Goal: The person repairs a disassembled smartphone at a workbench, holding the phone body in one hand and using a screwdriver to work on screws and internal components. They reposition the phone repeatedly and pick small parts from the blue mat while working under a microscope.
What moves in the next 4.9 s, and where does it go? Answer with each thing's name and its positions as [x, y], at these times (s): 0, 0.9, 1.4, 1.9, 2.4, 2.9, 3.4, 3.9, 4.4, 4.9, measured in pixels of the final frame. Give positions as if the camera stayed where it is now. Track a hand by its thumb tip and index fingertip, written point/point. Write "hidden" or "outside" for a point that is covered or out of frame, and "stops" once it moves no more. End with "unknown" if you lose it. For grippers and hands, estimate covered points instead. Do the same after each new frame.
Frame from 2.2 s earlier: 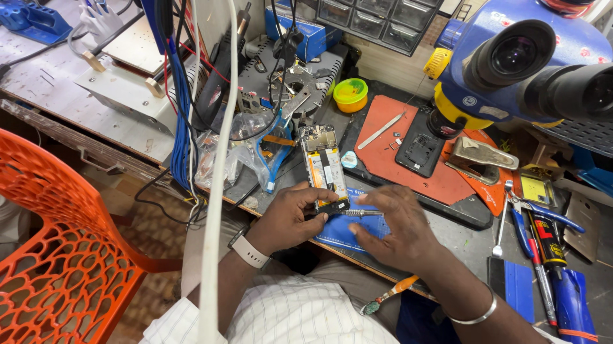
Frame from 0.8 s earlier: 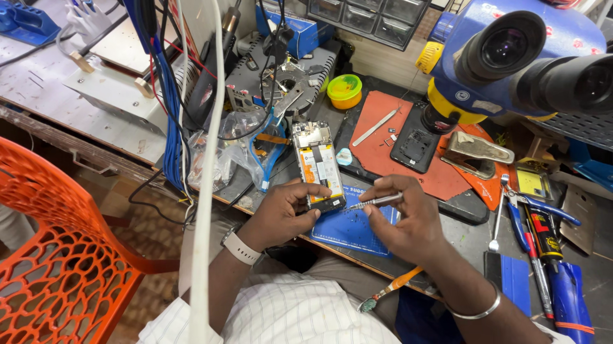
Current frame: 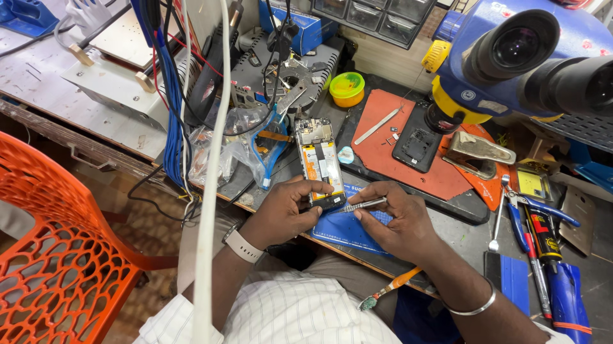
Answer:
disassembled smartphone body: [320, 164] [326, 167] [326, 168] [326, 168] [326, 168] [327, 168] [327, 168] [312, 162] [317, 173] [315, 177]
silver precision screwdriver: [362, 205] [364, 198] [364, 200] [364, 203] [353, 215] [351, 215] [347, 215] [356, 212] [376, 197] [384, 193]
left hand: [318, 211]/[331, 194] [319, 217]/[333, 189] [320, 217]/[332, 189] [318, 218]/[331, 191] [319, 218]/[334, 189] [319, 220]/[332, 189] [320, 222]/[332, 189] [323, 216]/[326, 177] [327, 228]/[330, 189] [342, 222]/[345, 210]
right hand: [359, 213]/[364, 194] [362, 208]/[369, 188] [362, 208]/[370, 190] [358, 212]/[369, 194] [346, 222]/[355, 205] [349, 224]/[355, 209] [351, 227]/[356, 212] [359, 220]/[367, 201] [358, 204]/[351, 193] [362, 200]/[352, 191]

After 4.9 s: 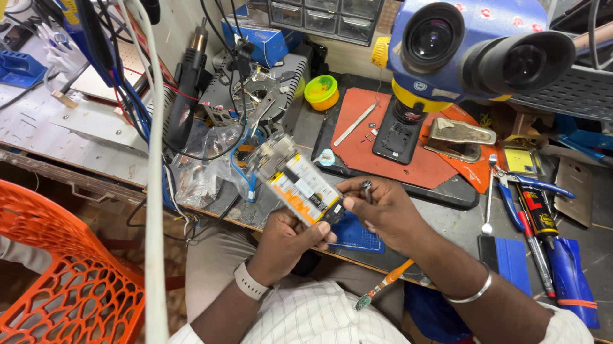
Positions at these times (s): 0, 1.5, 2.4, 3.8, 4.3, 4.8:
disassembled smartphone body: [297, 183] [268, 175] stops
left hand: [328, 224]/[332, 212] [306, 208]/[302, 199] stops
right hand: [346, 201]/[336, 192] [355, 192]/[360, 167] stops

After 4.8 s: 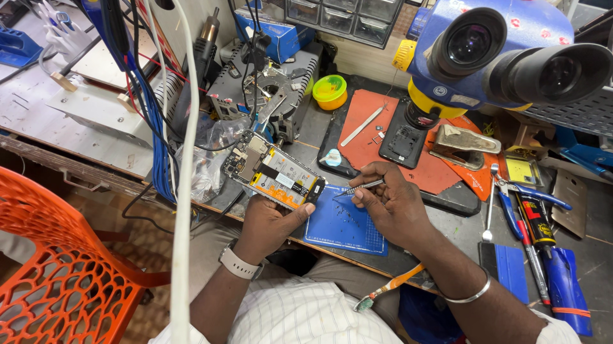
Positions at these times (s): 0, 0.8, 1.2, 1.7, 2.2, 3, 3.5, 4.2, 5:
disassembled smartphone body: [275, 173] [276, 172] [275, 174] [271, 172] [272, 173] [272, 172] [277, 168] [276, 170] [289, 172]
silver precision screwdriver: [362, 187] [329, 112] [357, 141] [360, 182] [360, 181] [368, 173] [368, 175] [365, 177] [364, 186]
left hand: [311, 208]/[307, 199] [312, 207]/[309, 194] [311, 206]/[306, 196] [309, 207]/[304, 200] [309, 207]/[303, 201] [309, 207]/[304, 200] [306, 207]/[304, 195] [307, 207]/[306, 196] [305, 210]/[277, 166]
right hand: [359, 193]/[366, 174] [334, 119]/[333, 106] [362, 150]/[362, 139] [364, 182]/[366, 169] [362, 181]/[364, 170] [371, 174]/[375, 161] [376, 177]/[379, 162] [372, 179]/[373, 167] [372, 186]/[373, 173]

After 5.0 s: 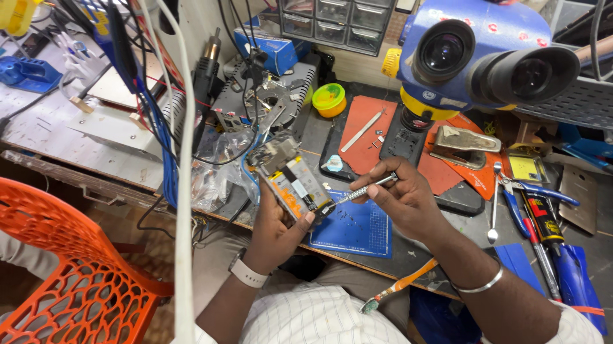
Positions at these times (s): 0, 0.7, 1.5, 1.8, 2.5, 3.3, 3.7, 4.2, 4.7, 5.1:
disassembled smartphone body: [291, 180] [301, 179] [295, 177] [281, 179] [282, 181] [283, 180] [281, 180] [270, 179] [278, 183] [277, 181]
silver precision screwdriver: [364, 190] [356, 198] [356, 200] [366, 192] [356, 197] [357, 194] [360, 193] [369, 191] stops
left hand: [308, 216]/[280, 174] [316, 219]/[314, 214] [316, 216]/[313, 212] [310, 210]/[303, 201] [311, 212]/[305, 203] [315, 212]/[311, 206] [315, 213]/[311, 206] [309, 211]/[305, 191] [315, 216]/[313, 198] [313, 215]/[311, 198]
right hand: [372, 190]/[372, 176] [364, 200]/[363, 187] [362, 207]/[366, 191] [368, 195]/[378, 183] [354, 210]/[364, 197] [353, 203]/[356, 186] [351, 202]/[364, 178] [366, 195]/[369, 165] stops

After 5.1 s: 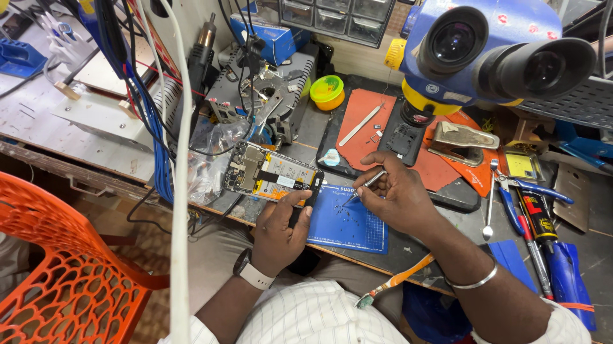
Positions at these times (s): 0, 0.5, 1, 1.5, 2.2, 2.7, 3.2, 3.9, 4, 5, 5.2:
disassembled smartphone body: [273, 175] [273, 176] [273, 175] [273, 177] [273, 177] [273, 175] [274, 174] [284, 181] [283, 183] [278, 184] [277, 184]
silver precision screwdriver: [364, 187] [365, 186] [367, 185] [372, 180] [374, 180] [383, 168] [350, 197] [344, 203] [341, 207] [339, 217] [340, 218]
right hand: [363, 192]/[367, 162] [361, 191]/[366, 161] [364, 190]/[369, 161] [366, 186]/[372, 157] [369, 186]/[374, 157] [374, 183]/[368, 151] [351, 208]/[354, 200] [342, 211]/[339, 202] [338, 213]/[333, 205] [347, 210]/[329, 201] [349, 212]/[330, 204]

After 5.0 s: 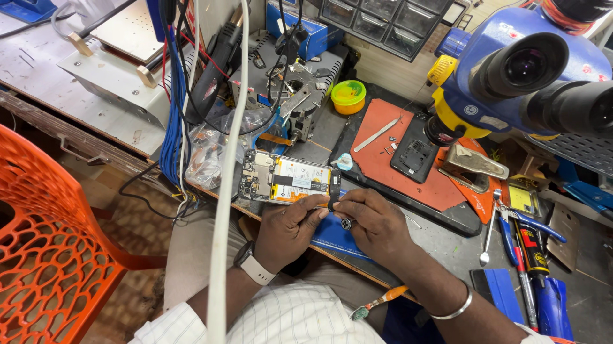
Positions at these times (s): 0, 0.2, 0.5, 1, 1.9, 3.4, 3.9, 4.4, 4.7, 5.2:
disassembled smartphone body: [289, 180] [289, 179] [288, 179] [284, 178] [288, 181] [288, 180] [287, 180] [318, 193] [331, 196] [323, 212]
silver precision screwdriver: [346, 223] [346, 223] [385, 214] [370, 206] [362, 211] [361, 205] [360, 207] [369, 201] [371, 204] [419, 172]
left hand: [326, 214]/[326, 198] [327, 213]/[327, 198] [325, 212]/[325, 197] [321, 206]/[321, 195] [323, 207]/[323, 196] [322, 205]/[322, 194] [321, 205]/[322, 195] [325, 235]/[330, 234] [324, 231]/[318, 214] [311, 186]/[303, 163]
right hand: [354, 216]/[339, 205] [355, 218]/[339, 207] [364, 207]/[364, 197] [371, 212]/[384, 198] [351, 224]/[367, 201] [354, 214]/[368, 187] [354, 218]/[368, 188] [356, 211]/[345, 207] [351, 217]/[347, 217] [398, 174]/[415, 167]

